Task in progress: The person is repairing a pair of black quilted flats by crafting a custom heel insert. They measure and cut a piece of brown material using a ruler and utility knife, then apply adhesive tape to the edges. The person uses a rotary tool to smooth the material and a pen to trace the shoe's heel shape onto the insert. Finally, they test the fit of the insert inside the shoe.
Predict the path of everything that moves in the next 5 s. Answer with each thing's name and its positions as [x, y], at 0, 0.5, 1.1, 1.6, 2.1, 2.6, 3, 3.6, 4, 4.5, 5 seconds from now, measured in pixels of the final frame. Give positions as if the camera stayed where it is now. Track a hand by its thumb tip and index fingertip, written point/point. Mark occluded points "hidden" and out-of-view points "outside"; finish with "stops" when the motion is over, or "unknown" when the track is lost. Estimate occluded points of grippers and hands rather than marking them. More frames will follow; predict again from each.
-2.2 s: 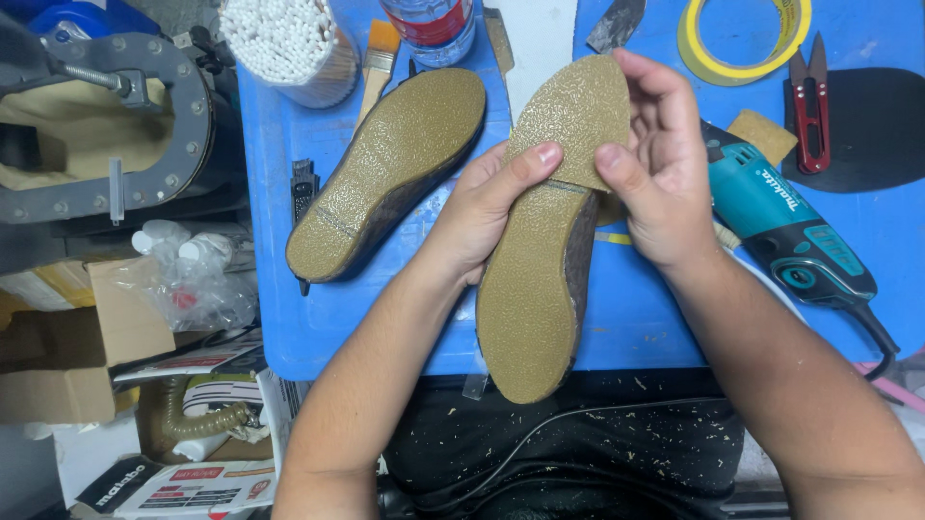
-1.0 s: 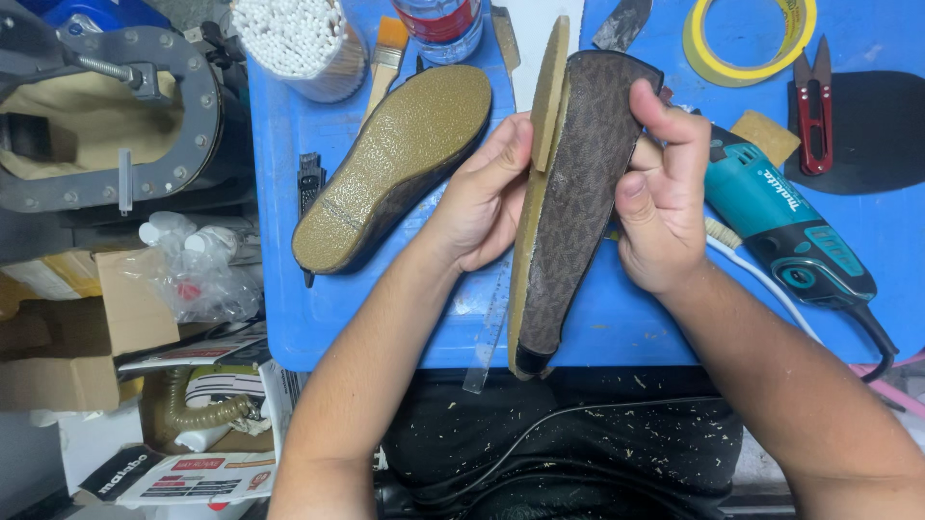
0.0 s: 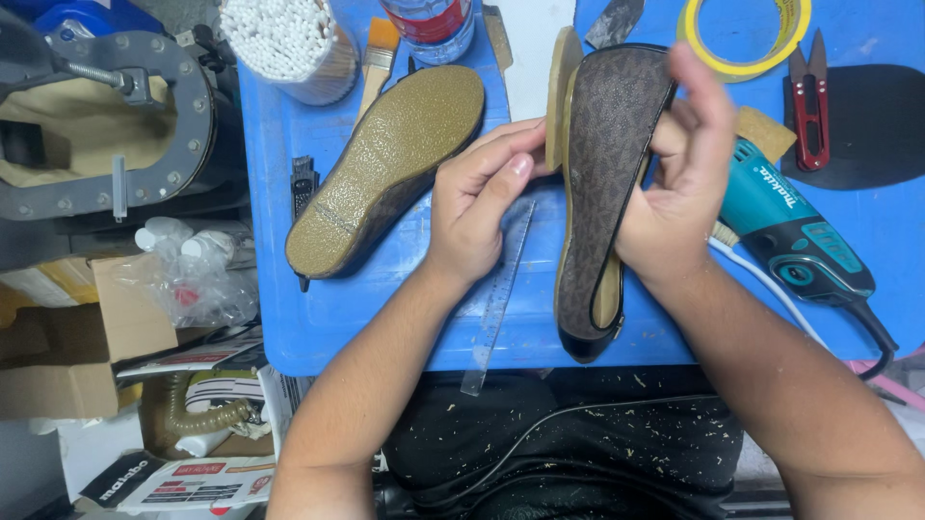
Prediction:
brown flat shoe with quilted insole: [607, 195] [623, 191] [630, 197] [620, 203] [606, 213] [556, 231] [524, 224] [458, 230] [317, 294] [454, 314] [483, 327]
tan rubber heel piece: [561, 98] [582, 95] [584, 107] [574, 113] [570, 99] [555, 81] [570, 106] [522, 113] [374, 176] [535, 192] [546, 244]
teal Makita rotary tool: [788, 220] [788, 220] [788, 220] [788, 220] [788, 220] [788, 220] [788, 220] [788, 220] [788, 220] [788, 220] [749, 221]
left hand: [527, 161]/[545, 126] [563, 203]/[567, 130] [559, 171]/[573, 134] [548, 166]/[560, 144] [566, 189]/[551, 116] [562, 160]/[546, 104] [524, 165]/[527, 121] [467, 168]/[476, 125] [333, 231]/[339, 168] [502, 247]/[510, 207] [521, 291]/[528, 241]
right hand: [585, 167]/[689, 77] [606, 137]/[705, 34] [613, 138]/[591, 113] [599, 145]/[587, 132] [606, 135]/[596, 110] [549, 188]/[594, 120] [606, 179]/[586, 121] [673, 116]/[663, 110] [532, 290]/[513, 264] [632, 324]/[638, 295] [739, 263]/[780, 223]

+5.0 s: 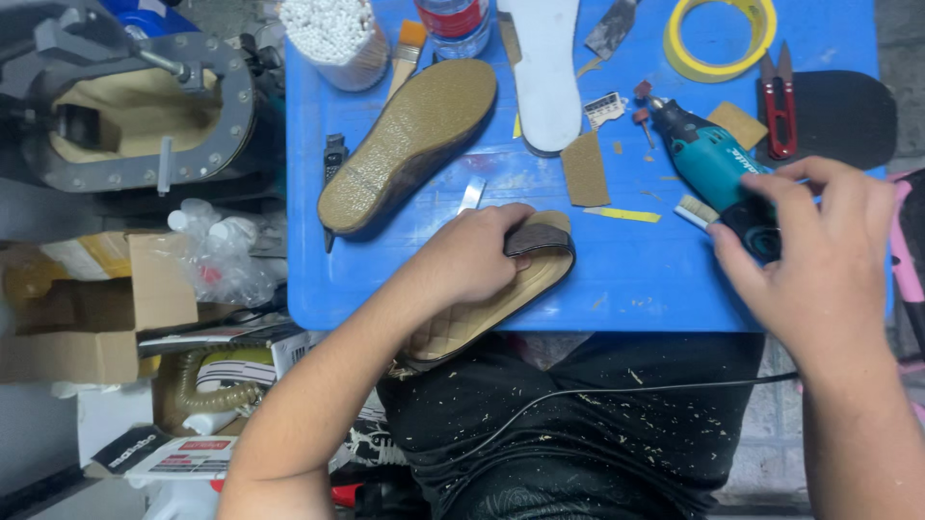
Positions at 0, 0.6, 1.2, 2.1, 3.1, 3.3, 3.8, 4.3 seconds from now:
brown flat shoe with quilted insole: [491, 296] [499, 295] [531, 283] [206, 328] [213, 379] [211, 372] [285, 329] [277, 314]
brown flat shoe with quilted insole: [406, 146] [406, 146] [406, 146] [406, 146] [309, 54] [306, 95] [403, 227] [403, 227]
tan rubber heel piece: [549, 221] [574, 216] [587, 206] [226, 229] [222, 296] [212, 287] [302, 244] [310, 223]
teal Makita rotary tool: [718, 173] [848, 128] [845, 157] [783, 168] stops
left hand: [526, 262]/[534, 220] [553, 254]/[558, 214] [563, 246]/[565, 200] [192, 286]/[189, 230] [202, 346]/[186, 294] [190, 335]/[173, 289] [275, 292]/[270, 240] [275, 272]/[278, 213]
right hand: [720, 233]/[752, 191] [812, 185]/[888, 133] [807, 208]/[888, 160] [463, 372]/[435, 348] [374, 106]/[325, 14] [373, 131]/[308, 56] [410, 122]/[412, 102] [430, 110]/[448, 93]

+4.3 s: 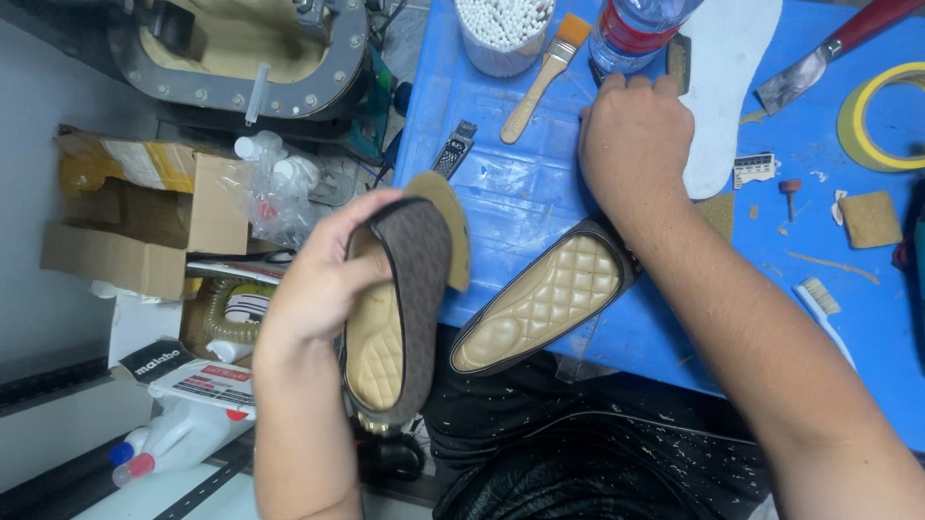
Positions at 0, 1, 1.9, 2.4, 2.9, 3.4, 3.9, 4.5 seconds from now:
brown flat shoe with quilted insole: [393, 311] [454, 284] [632, 325] [634, 326] [634, 329] [606, 346] [614, 338] [622, 337]
tan rubber heel piece: [448, 220] [520, 150] [732, 246] [732, 249] [733, 249] hidden hidden hidden
black pen: [597, 72] [572, 221] [806, 312] [814, 294] [850, 297] [621, 157] [516, 125] [516, 142]
left hand: [401, 265]/[415, 200] [472, 231]/[486, 164] [691, 276]/[716, 214] [691, 277]/[715, 216] [694, 275]/[715, 213] [676, 298]/[674, 253] [670, 280]/[683, 237] [661, 287]/[670, 245]
right hand: [588, 119]/[616, 106] [592, 242]/[592, 247] [769, 324]/[794, 302] [767, 305]/[794, 289] [807, 302]/[835, 287] [608, 173]/[596, 156] [507, 136]/[494, 124] [505, 161]/[488, 144]

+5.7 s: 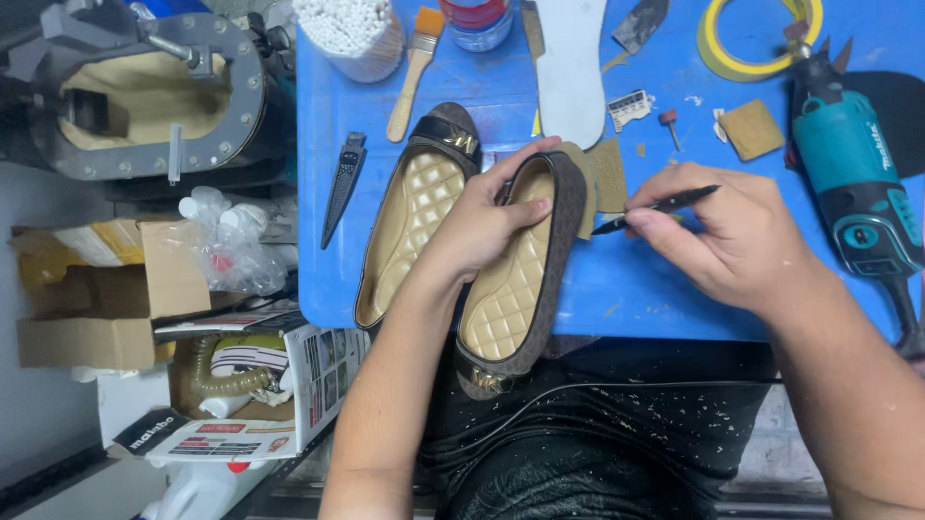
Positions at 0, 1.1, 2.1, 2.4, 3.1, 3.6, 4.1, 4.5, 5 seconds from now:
brown flat shoe with quilted insole: [519, 274] [517, 275] [555, 259] [615, 234] [583, 270] [518, 263] stops
tan rubber heel piece: [581, 181] [584, 175] [572, 151] [612, 163] [608, 162] [597, 171] [603, 191] [610, 199] [607, 198]
black pen: [655, 209] [653, 203] hidden hidden hidden [702, 172] stops
thin yellow-handled blade: [639, 229] [639, 229] [639, 229] [632, 230] [619, 232] [612, 233] hidden hidden hidden
left hand: [550, 209]/[558, 143] [552, 211]/[560, 143] [557, 229]/[545, 157] [601, 252]/[588, 158] [617, 247]/[590, 169] [559, 214]/[568, 167] [566, 206]/[576, 183] stops
right hand: [640, 220]/[641, 212] [601, 225]/[616, 206] [653, 210]/[645, 140] [598, 262]/[626, 158] [607, 227]/[627, 170] [630, 245]/[627, 216] [659, 253]/[662, 239] [671, 239]/[629, 224] [649, 239]/[619, 225]

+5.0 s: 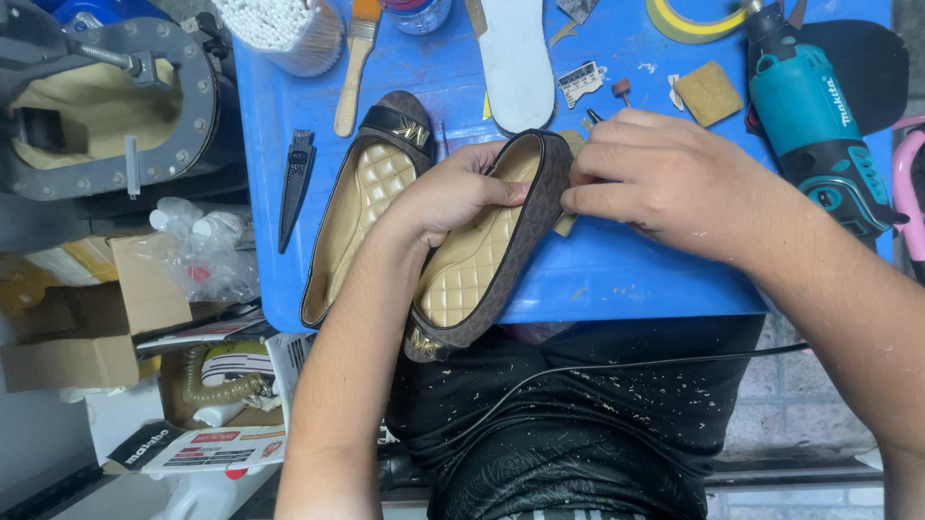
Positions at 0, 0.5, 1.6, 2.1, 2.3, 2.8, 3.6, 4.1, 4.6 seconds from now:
brown flat shoe with quilted insole: [487, 246] [487, 245] [487, 253] [488, 252] [486, 254] [553, 235] [570, 252] stops
tan rubber heel piece: [571, 173] [571, 172] [576, 198] [578, 199] [577, 198] [569, 153] [554, 197] stops
thin yellow-handled blade: hidden hidden hidden hidden hidden [600, 127] [562, 205] [550, 209] [554, 207]
left hand: [530, 193]/[545, 163] [530, 193]/[548, 164] [535, 199]/[552, 162] [535, 200]/[550, 166] [536, 202]/[550, 167] [534, 224]/[539, 147] [559, 248]/[531, 157] stops
right hand: [603, 213]/[571, 201] [607, 208]/[572, 197] [618, 182]/[584, 166] [614, 162]/[583, 142] [608, 155]/[577, 135] [657, 114]/[625, 95] [638, 227]/[590, 191] [617, 226]/[571, 193] [623, 222]/[579, 192]

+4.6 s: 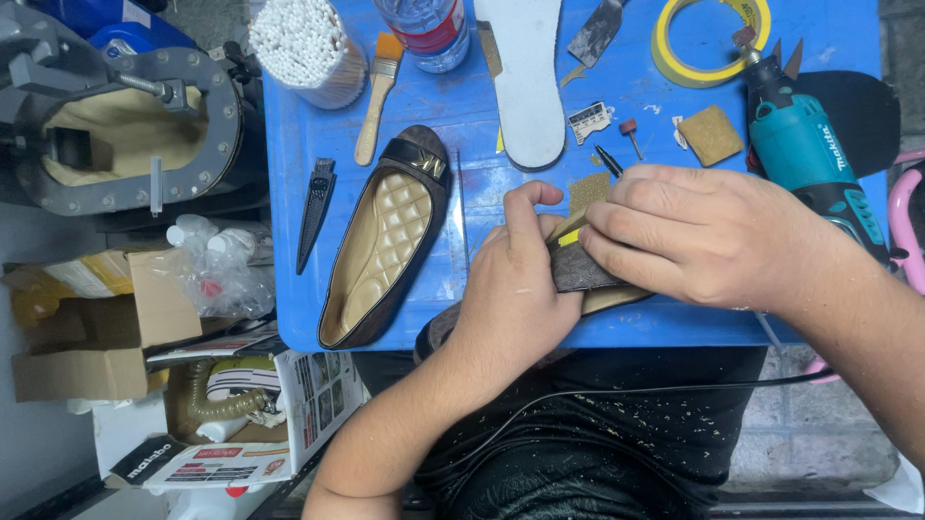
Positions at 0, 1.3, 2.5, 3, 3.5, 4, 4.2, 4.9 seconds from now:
brown flat shoe with quilted insole: [581, 279] [585, 268] [565, 259] [535, 264] [503, 261] [505, 261] [505, 254] [501, 282]
tan rubber heel piece: [562, 227] [587, 201] [587, 191] [566, 172] [554, 156] [603, 154] [631, 147] [576, 146]
thin yellow-handled blade: [568, 238] [621, 205] [631, 215] [615, 232] [686, 178] [722, 146] [792, 141] [711, 55]
left hand: [577, 274]/[553, 193] [571, 264]/[566, 199] [557, 255]/[556, 193] [558, 234]/[549, 185] [517, 217]/[522, 165] [515, 201]/[515, 146] [493, 188]/[481, 118] [578, 177]/[583, 120]
right hand: [633, 255]/[593, 226] [676, 226]/[651, 196] [657, 236]/[656, 222] [625, 253]/[631, 242] [671, 215]/[658, 210] [630, 174]/[691, 183] [680, 180]/[744, 193] [633, 143]/[692, 136]

